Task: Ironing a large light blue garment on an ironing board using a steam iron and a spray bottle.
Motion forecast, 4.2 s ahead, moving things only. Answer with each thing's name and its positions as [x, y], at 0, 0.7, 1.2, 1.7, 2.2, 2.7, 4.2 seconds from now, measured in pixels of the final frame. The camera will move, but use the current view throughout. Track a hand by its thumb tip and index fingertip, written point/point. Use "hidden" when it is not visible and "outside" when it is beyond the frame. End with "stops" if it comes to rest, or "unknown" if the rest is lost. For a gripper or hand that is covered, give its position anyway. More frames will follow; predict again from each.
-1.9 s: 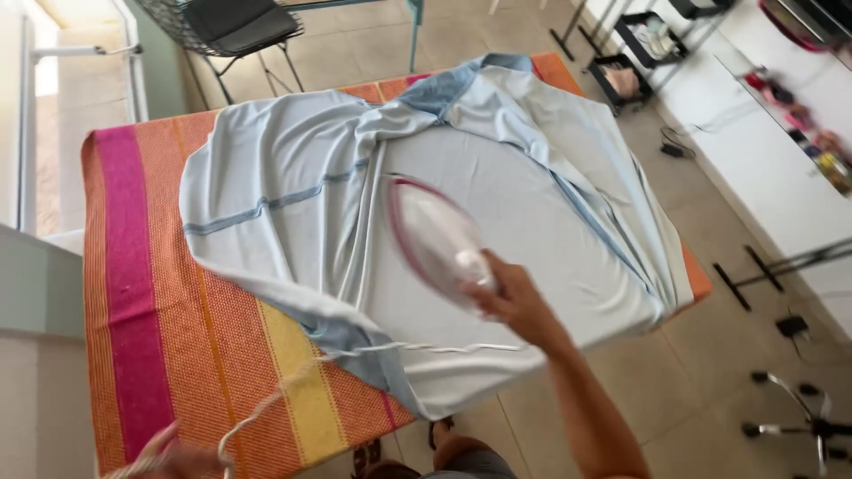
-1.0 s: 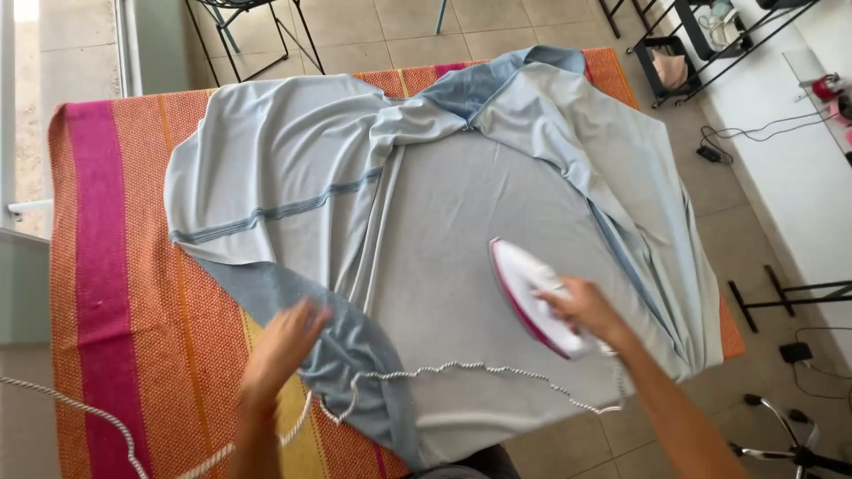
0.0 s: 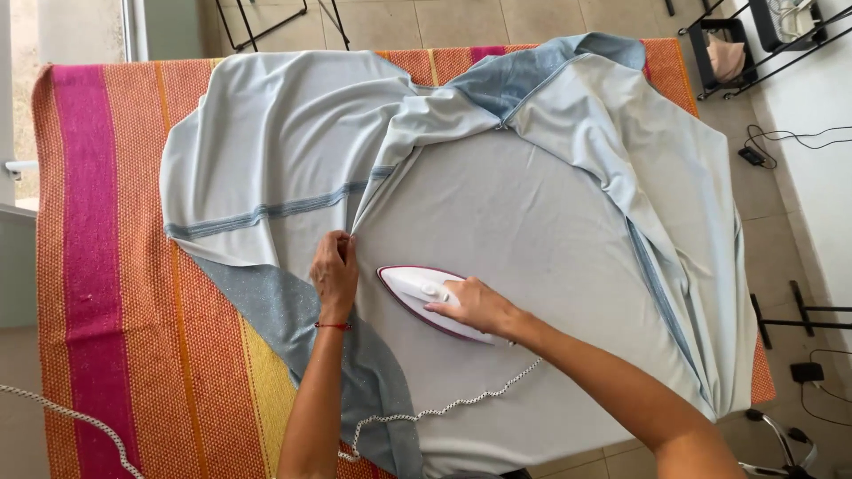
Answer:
white and magenta steam iron: [437, 301] [430, 291] [439, 268] [468, 235] [494, 229] [497, 245] [499, 298]
large light blue garment: [453, 239] [457, 234] [462, 222] [449, 264] [455, 248] [453, 242] [476, 237]
right hand: [428, 304]/[455, 307] [421, 294]/[443, 294] [426, 273]/[450, 275] [457, 222]/[474, 235] [486, 210]/[496, 226] [490, 236]/[500, 248] [490, 299]/[506, 301]

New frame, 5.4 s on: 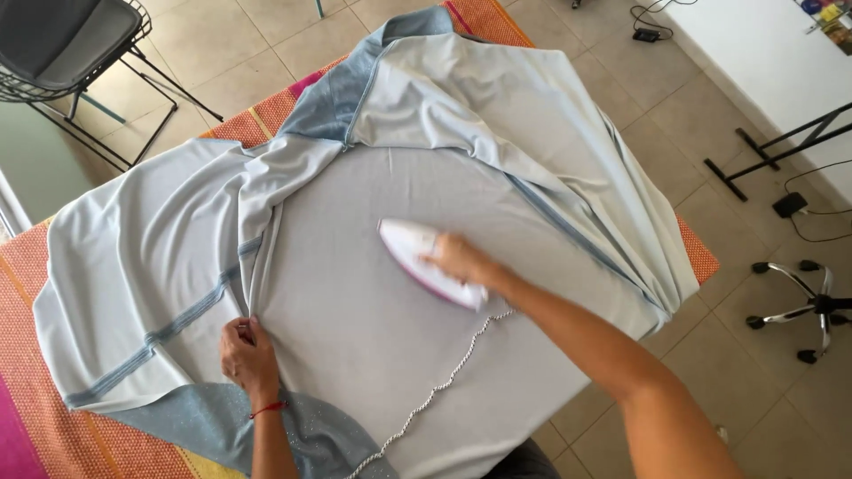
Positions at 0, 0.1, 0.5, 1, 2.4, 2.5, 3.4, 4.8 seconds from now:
white and magenta steam iron: [433, 263] [429, 311] [449, 275] [463, 288] [472, 273] [470, 281] [473, 274] [550, 267]
large light blue garment: [366, 259] [366, 255] [366, 259] [366, 256] [379, 248] stops
left hand: [250, 320]/[249, 325] [249, 318]/[249, 324] [249, 319]/[249, 325] [247, 319]/[246, 324] [379, 267]/[359, 246] stops
right hand: [418, 257]/[439, 263] [415, 318]/[426, 302] [439, 273]/[458, 277] [454, 294]/[466, 281] [464, 279]/[475, 276] [461, 285]/[476, 278] [466, 275]/[480, 270] [542, 270]/[561, 269]

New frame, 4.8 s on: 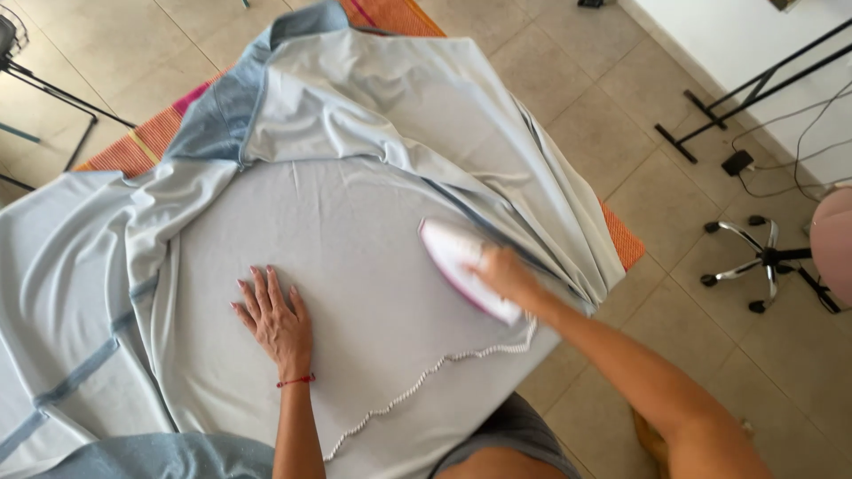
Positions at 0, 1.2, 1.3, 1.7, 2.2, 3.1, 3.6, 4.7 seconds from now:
white and magenta steam iron: [469, 270] [479, 348] [475, 360] [469, 367] [440, 380] [513, 301] [513, 280] [499, 264]
left hand: [291, 290]/[270, 270] [293, 290]/[271, 270] [292, 290]/[271, 269] [292, 292]/[270, 271] [290, 292]/[268, 272] [293, 294]/[271, 274] [334, 278]/[329, 253] [421, 194]/[425, 183]
right hand: [460, 274]/[481, 270] [471, 355]/[486, 352] [467, 370]/[483, 369] [460, 384]/[476, 374] [427, 407]/[445, 392] [506, 300]/[531, 310] [507, 275]/[524, 286] [491, 261]/[508, 277]

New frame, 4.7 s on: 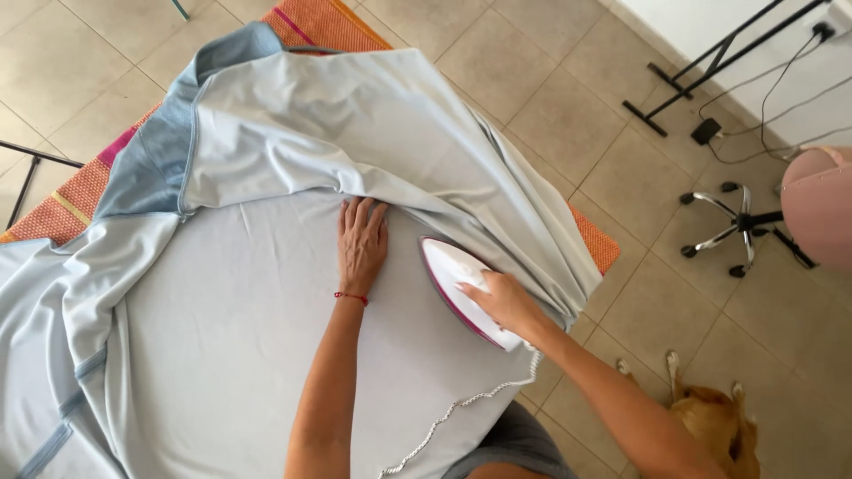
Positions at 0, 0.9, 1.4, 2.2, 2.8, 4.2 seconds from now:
white and magenta steam iron: [470, 290] [418, 260] [405, 257] [344, 217] [329, 240] [314, 227]
large light blue garment: [286, 293] [326, 287] [299, 281] [297, 277] [277, 289] [223, 310]
left hand: [383, 221]/[386, 208] [305, 204]/[313, 191] [294, 172]/[291, 173] [266, 189]/[262, 191] [256, 180]/[256, 176] [212, 230]/[211, 207]
right hand: [461, 290]/[481, 301] [404, 256]/[424, 267] [394, 252]/[416, 259] [317, 206]/[347, 217] [309, 231]/[337, 234] [292, 217]/[319, 224]

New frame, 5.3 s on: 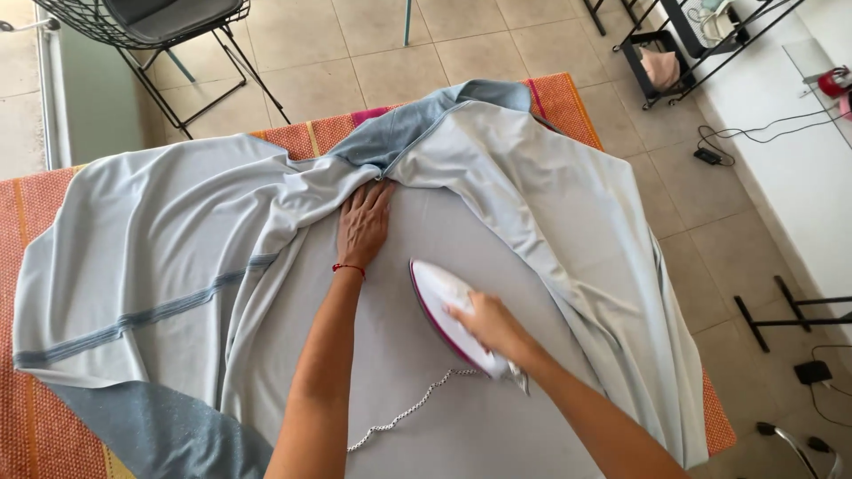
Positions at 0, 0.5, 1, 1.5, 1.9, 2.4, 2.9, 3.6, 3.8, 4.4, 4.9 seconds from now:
white and magenta steam iron: [458, 317] [449, 266] [450, 214] [450, 223] [449, 220] [446, 219] [442, 239] [444, 224] [432, 312] [423, 263] [416, 232]
large light blue garment: [386, 293] [388, 283] [389, 277] [392, 274] [388, 279] [387, 277] [387, 282] [392, 276] [380, 276] [376, 283] [370, 278]
left hand: [387, 205]/[395, 185] [387, 206]/[389, 180] [383, 204]/[385, 180] [382, 203]/[386, 179] [382, 206]/[387, 182] [382, 204]/[386, 181] [380, 208]/[386, 184] [362, 212]/[374, 179] [359, 212]/[376, 180] [310, 223]/[317, 199] [307, 226]/[312, 201]
right hand: [451, 310]/[466, 321] [437, 250]/[453, 262] [440, 191]/[451, 209] [440, 205]/[457, 222] [436, 198]/[449, 216] [436, 196]/[451, 213] [432, 219]/[446, 236] [431, 199]/[444, 220] [417, 304]/[438, 309] [407, 251]/[426, 264] [404, 211]/[417, 226]

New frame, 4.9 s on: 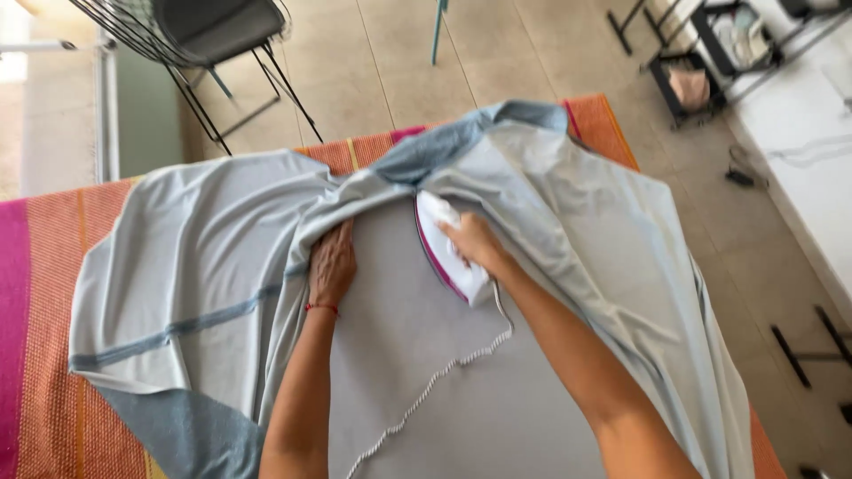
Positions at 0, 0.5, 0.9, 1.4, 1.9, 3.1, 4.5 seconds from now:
white and magenta steam iron: [453, 247] [438, 252] [417, 251] [398, 271] [402, 316] [476, 272] [457, 301]
large light blue garment: [406, 293] [403, 298] [404, 304] [396, 314] [400, 267] [408, 301] [404, 303]
left hand: [346, 240]/[351, 216] [347, 237]/[352, 214] [316, 264]/[336, 237] [312, 262]/[325, 228] stops
right hand: [441, 226]/[454, 242] [424, 237]/[442, 249] [399, 235]/[418, 246] [377, 259]/[397, 271] [386, 308]/[409, 308] [462, 256]/[478, 269] [445, 294]/[464, 299]

